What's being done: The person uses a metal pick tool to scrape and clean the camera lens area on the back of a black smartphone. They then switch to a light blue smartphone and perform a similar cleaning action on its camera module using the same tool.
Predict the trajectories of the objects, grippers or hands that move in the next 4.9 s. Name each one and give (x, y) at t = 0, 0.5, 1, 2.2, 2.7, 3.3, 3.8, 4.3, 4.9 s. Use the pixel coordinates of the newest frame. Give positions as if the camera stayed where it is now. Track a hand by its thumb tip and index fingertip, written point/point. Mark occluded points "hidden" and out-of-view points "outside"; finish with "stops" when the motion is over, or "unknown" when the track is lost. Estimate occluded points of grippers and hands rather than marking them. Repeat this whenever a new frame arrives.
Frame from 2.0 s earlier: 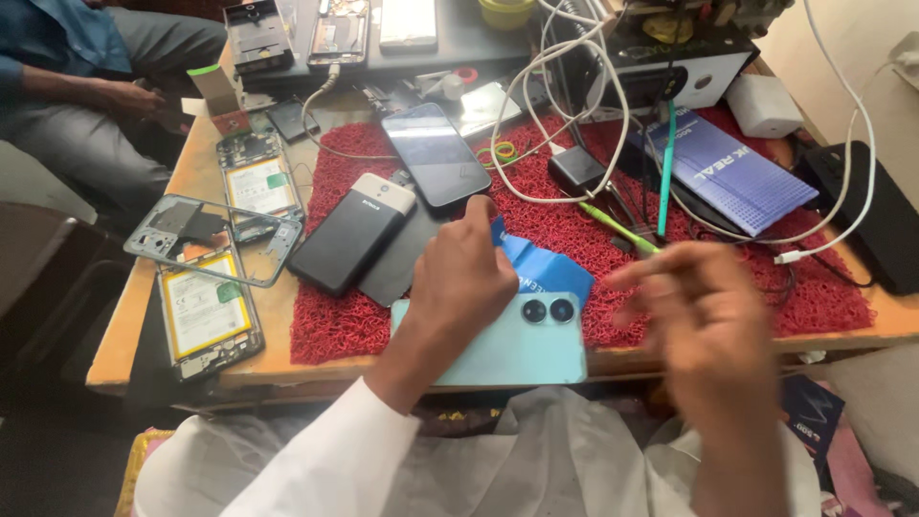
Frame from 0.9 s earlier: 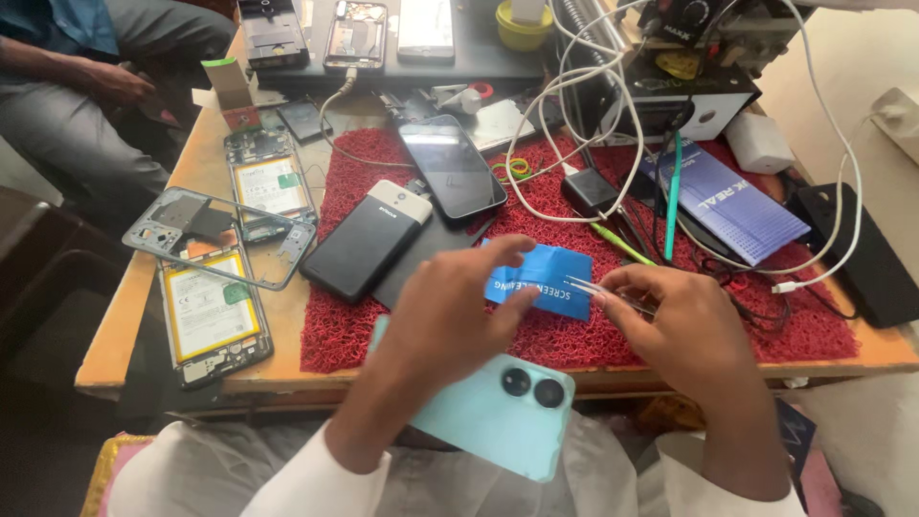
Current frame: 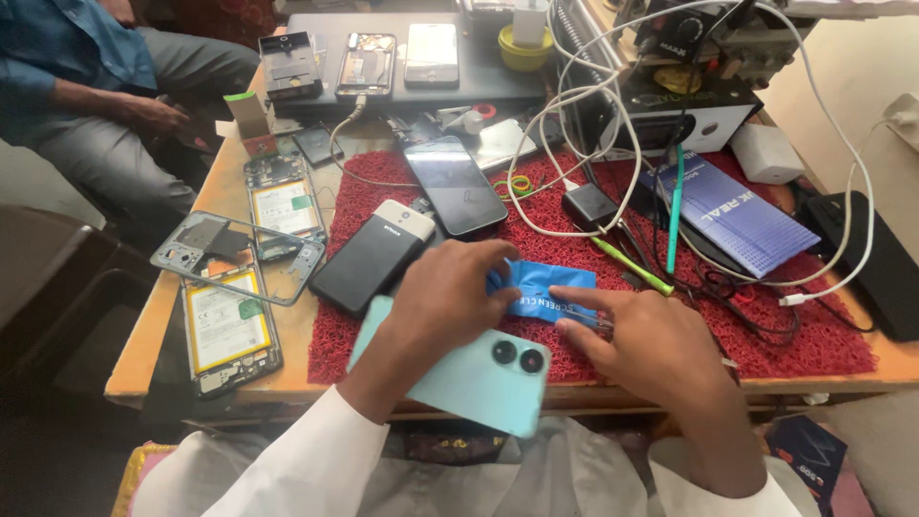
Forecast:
light blue Oppo smartphone: (449, 366) (448, 361) (512, 291) (509, 374) (519, 382) (515, 389) (508, 392) stops
blue screen cleaning packet: (543, 290) (540, 297) hidden (493, 277) stops
left hand: (513, 297)/(515, 262) (512, 285)/(507, 248) (539, 179)/(521, 185) (499, 334)/(522, 285) (510, 346)/(526, 286) (511, 352)/(540, 299) (505, 348)/(541, 305) stops
right hand: (557, 324)/(552, 289) (561, 343)/(553, 289) (623, 314)/(606, 312) (574, 318)/(578, 287) (573, 322)/(577, 302) (574, 323)/(573, 299) (578, 328)/(572, 303) (591, 329)/(573, 308) (583, 338)/(571, 317)

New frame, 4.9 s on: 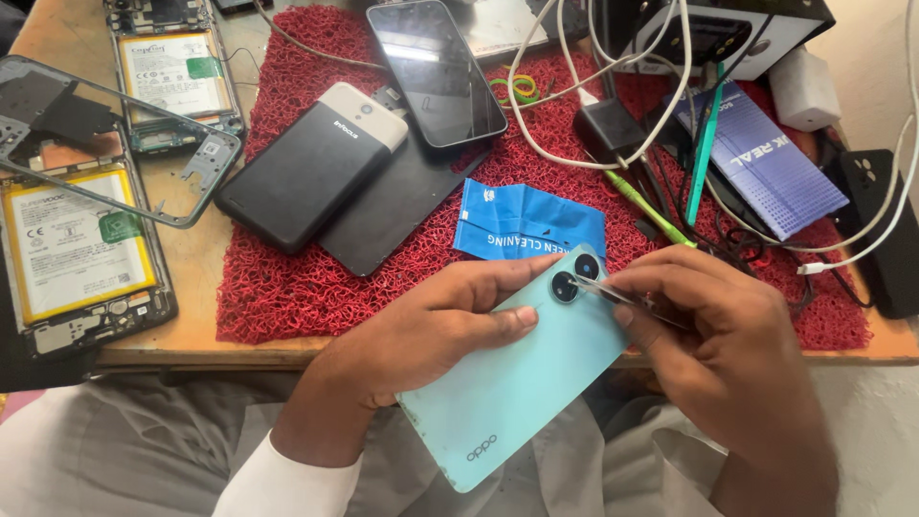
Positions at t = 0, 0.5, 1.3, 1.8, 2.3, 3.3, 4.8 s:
metal tweezers: (629, 302) (622, 306) (623, 316) (618, 315) (619, 324) (599, 322) (576, 324)
right hand: (623, 313)/(612, 286) (611, 315)/(606, 285) (604, 317)/(599, 295) (600, 315)/(597, 295) (602, 325)/(596, 290) (592, 328)/(588, 294) (564, 310)/(574, 294)

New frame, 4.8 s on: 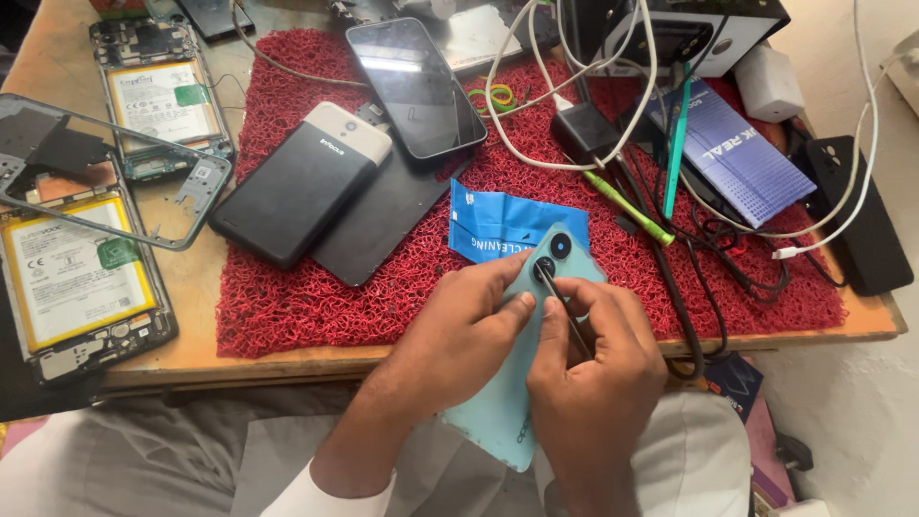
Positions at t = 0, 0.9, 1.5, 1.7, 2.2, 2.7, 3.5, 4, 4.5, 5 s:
light blue Oppo smartphone: (520, 348) (522, 344) (522, 343) (523, 344) (520, 342) (517, 346) (509, 341) (470, 304) (468, 309) (464, 311)
metal tweezers: (566, 313) (568, 314) (569, 314) (570, 314) (562, 307) (554, 302) (616, 248) (616, 267) (587, 256) (577, 262)
left hand: (533, 298)/(563, 265) (536, 295)/(570, 272) (534, 295)/(570, 279) (534, 295)/(570, 279) (531, 293)/(567, 286) (536, 291)/(567, 291) (528, 283)/(555, 272) (497, 265)/(510, 274) (502, 278)/(507, 296) (498, 280)/(507, 294)
right hand: (553, 301)/(562, 285) (551, 298)/(565, 284) (550, 306)/(564, 285) (550, 309)/(563, 284) (551, 318)/(556, 281) (552, 310)/(549, 276) (616, 255)/(618, 235) (601, 283)/(599, 256) (586, 271)/(578, 244) (572, 276)/(566, 240)

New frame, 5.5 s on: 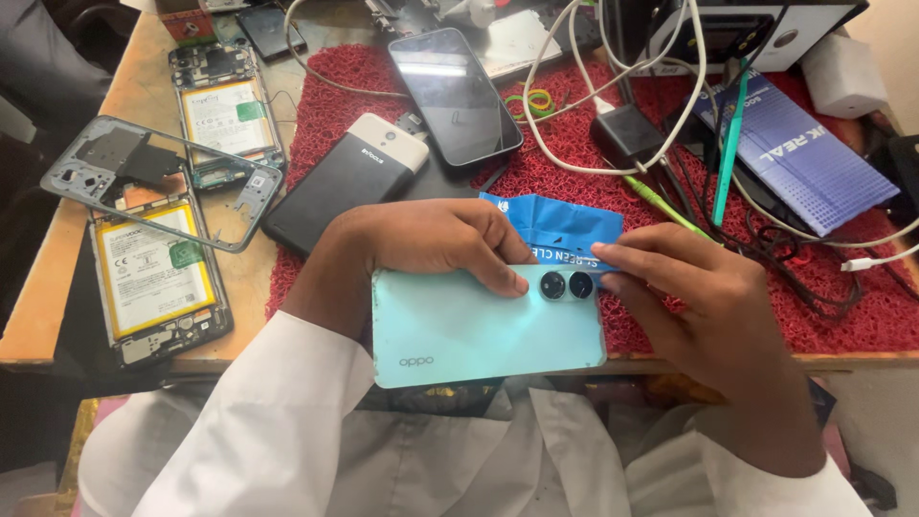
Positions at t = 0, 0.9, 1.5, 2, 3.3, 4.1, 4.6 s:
metal tweezers: (615, 264) (606, 258) (645, 247) (611, 291) (607, 294) (592, 294) (604, 292)
right hand: (605, 280)/(596, 247) (599, 262)/(599, 242) (622, 246)/(628, 225) (595, 294)/(601, 276) (586, 290)/(592, 283) (572, 295)/(576, 283) (579, 294)/(580, 278)

